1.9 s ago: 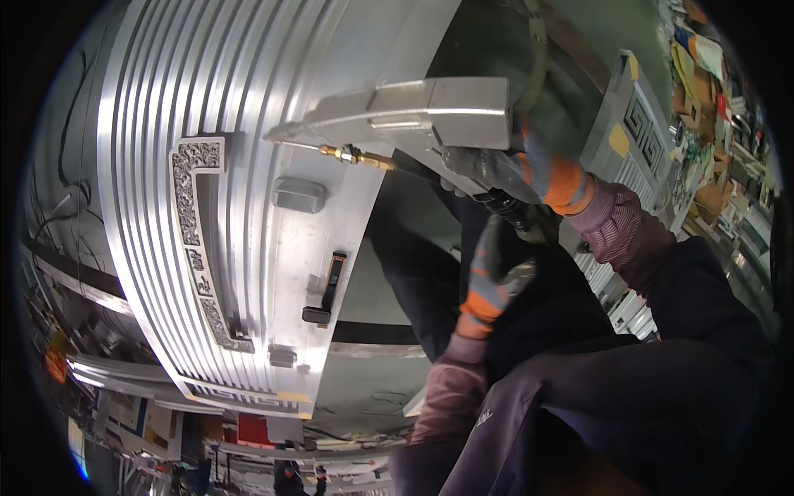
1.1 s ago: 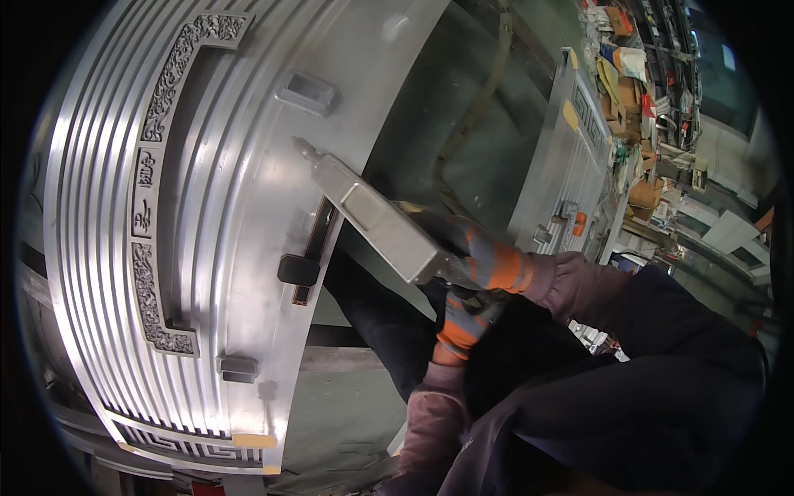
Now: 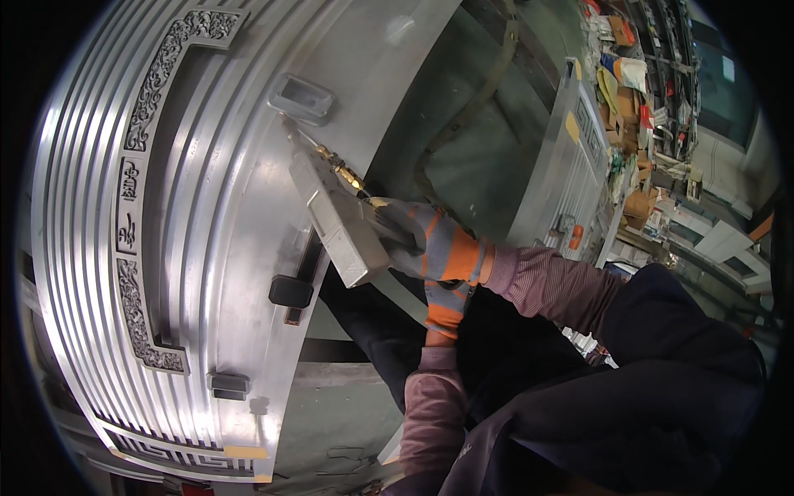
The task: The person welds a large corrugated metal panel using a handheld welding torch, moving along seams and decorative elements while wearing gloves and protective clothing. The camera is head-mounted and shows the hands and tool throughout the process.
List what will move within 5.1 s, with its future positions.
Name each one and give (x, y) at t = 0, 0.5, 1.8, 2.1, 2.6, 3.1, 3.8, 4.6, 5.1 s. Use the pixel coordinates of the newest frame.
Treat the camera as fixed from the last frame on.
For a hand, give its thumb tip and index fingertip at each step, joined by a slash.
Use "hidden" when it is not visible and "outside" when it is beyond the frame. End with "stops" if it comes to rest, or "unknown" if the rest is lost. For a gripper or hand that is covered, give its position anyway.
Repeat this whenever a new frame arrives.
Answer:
silver handheld laser welding gun: (342, 226) (341, 224) (351, 230) (352, 233) (356, 234) (366, 237) (334, 227) stops
left hand: (474, 270)/(458, 250) (476, 266)/(463, 246) (480, 276)/(469, 252) (483, 282)/(469, 260) (487, 283)/(473, 259) (489, 288)/(478, 266) (464, 271)/(456, 250) (468, 269)/(452, 243) (471, 273)/(462, 247)
right hand: (390, 255)/(383, 204) (390, 255)/(380, 205) (397, 257)/(392, 210) (397, 263)/(400, 216) (405, 264)/(404, 216) (412, 269)/(405, 220) (379, 262)/(377, 211) (385, 256)/(378, 206) (393, 253)/(387, 211)

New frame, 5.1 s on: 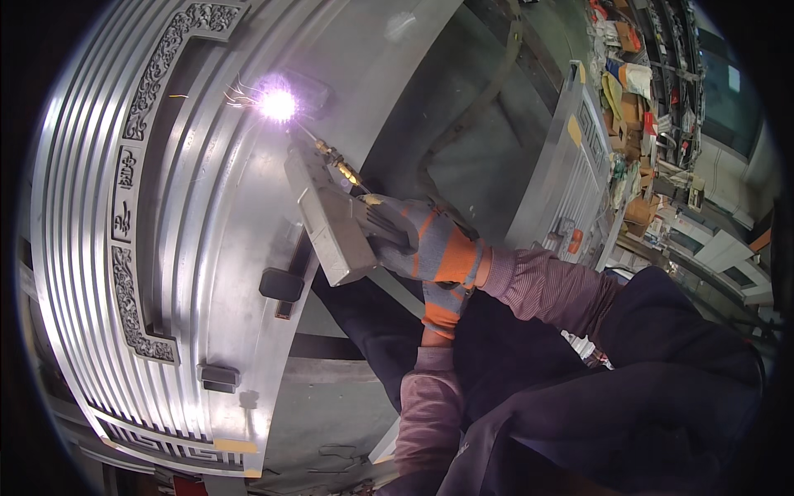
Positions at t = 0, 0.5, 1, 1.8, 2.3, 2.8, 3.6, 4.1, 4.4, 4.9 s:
silver handheld laser welding gun: (331, 223) (338, 226) (347, 228) (352, 235) (439, 186) (416, 188) (402, 177) (403, 172) (406, 173) (402, 181)
left hand: (465, 273)/(458, 246) (471, 277)/(460, 253) (478, 278)/(461, 256) (478, 282)/(466, 259) (488, 324)/(473, 308) (427, 351)/(400, 327) (409, 339)/(373, 317) (413, 333)/(376, 312) (417, 334)/(386, 314) (412, 344)/(377, 322)
right hand: (386, 249)/(382, 207) (388, 257)/(384, 208) (395, 260)/(393, 211) (407, 268)/(405, 218) (494, 253)/(475, 209) (433, 215)/(422, 202) (412, 199)/(402, 190) (415, 198)/(401, 186) (419, 195)/(404, 189) (419, 206)/(410, 194)

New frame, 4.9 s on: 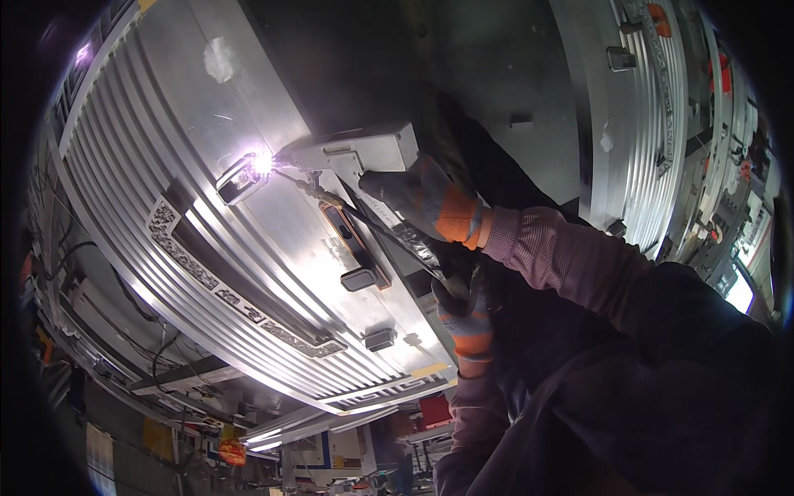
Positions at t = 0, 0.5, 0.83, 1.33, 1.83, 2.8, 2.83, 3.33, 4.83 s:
silver handheld laser welding gun: (359, 157) (363, 165) (365, 163) (356, 148) (349, 151) (362, 157) (362, 157) (380, 167) (369, 326)
left hand: (480, 279)/(444, 267) (483, 282)/(454, 271) (486, 285)/(444, 271) (478, 278)/(439, 263) (476, 274)/(441, 261) (481, 282)/(445, 268) (481, 282)/(447, 268) (507, 289)/(475, 272) (495, 304)/(477, 301)
right hand: (368, 193)/(361, 180) (377, 197)/(362, 187) (378, 194)/(366, 179) (366, 185)/(356, 174) (372, 187)/(354, 167) (370, 193)/(360, 175) (371, 192)/(360, 174) (412, 203)/(392, 182) (393, 345)/(379, 326)

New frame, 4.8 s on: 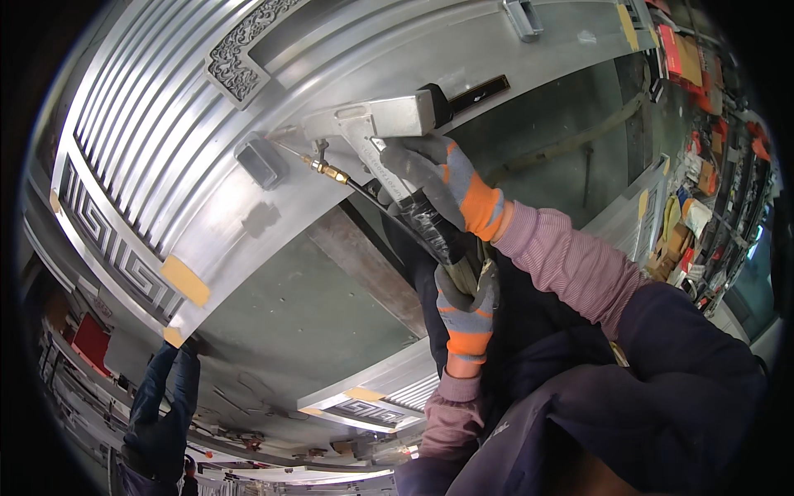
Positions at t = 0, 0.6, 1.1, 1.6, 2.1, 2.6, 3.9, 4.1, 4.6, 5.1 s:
left hand: (487, 269)/(460, 254) (492, 268)/(458, 254) (486, 271)/(461, 255) (486, 270)/(462, 256) (489, 272)/(467, 259) (490, 277)/(473, 265) (489, 265)/(457, 250) stops
right hand: (399, 163)/(385, 140) (393, 166)/(380, 145) (390, 164)/(379, 146) (394, 159)/(380, 141) (393, 178)/(384, 160) (400, 184)/(387, 168) (392, 166)/(385, 135) (390, 171)/(379, 143) (389, 166)/(378, 143) (396, 158)/(380, 133)

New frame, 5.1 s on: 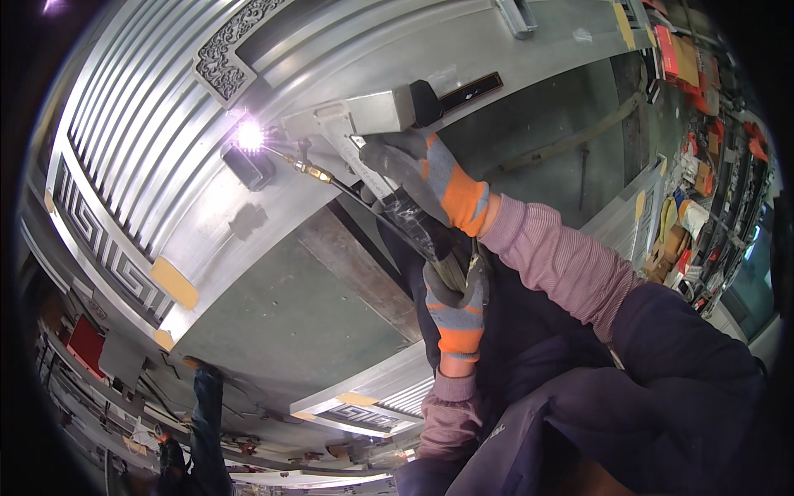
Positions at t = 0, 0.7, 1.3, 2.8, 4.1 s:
silver handheld laser welding gun: (346, 120) (355, 131) (363, 146) (553, 228) (753, 263)
left hand: (476, 264)/(445, 251) (483, 270)/(455, 256) (484, 278)/(462, 265) (587, 345)/(569, 329) (554, 384)/(517, 348)
right hand: (381, 157)/(366, 133) (384, 175)/(372, 152) (390, 185)/(374, 171) (585, 349)/(574, 305) (705, 319)/(657, 314)

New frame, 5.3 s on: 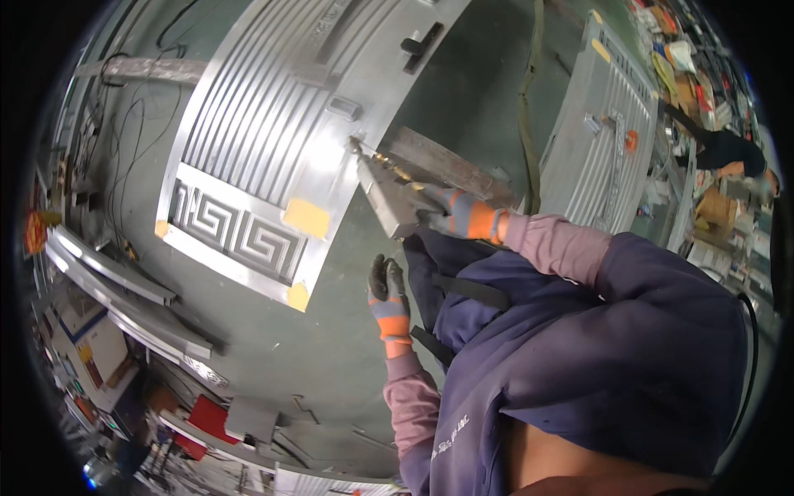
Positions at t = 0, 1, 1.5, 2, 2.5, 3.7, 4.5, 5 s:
silver handheld laser welding gun: (387, 196) (338, 168) stops
left hand: (391, 270)/(377, 259) (356, 183)/(325, 160) (359, 181)/(328, 157) (358, 179)/(328, 155) stops
right hand: (422, 219)/(413, 189) (368, 197)/(364, 164) (369, 193)/(367, 163) stops

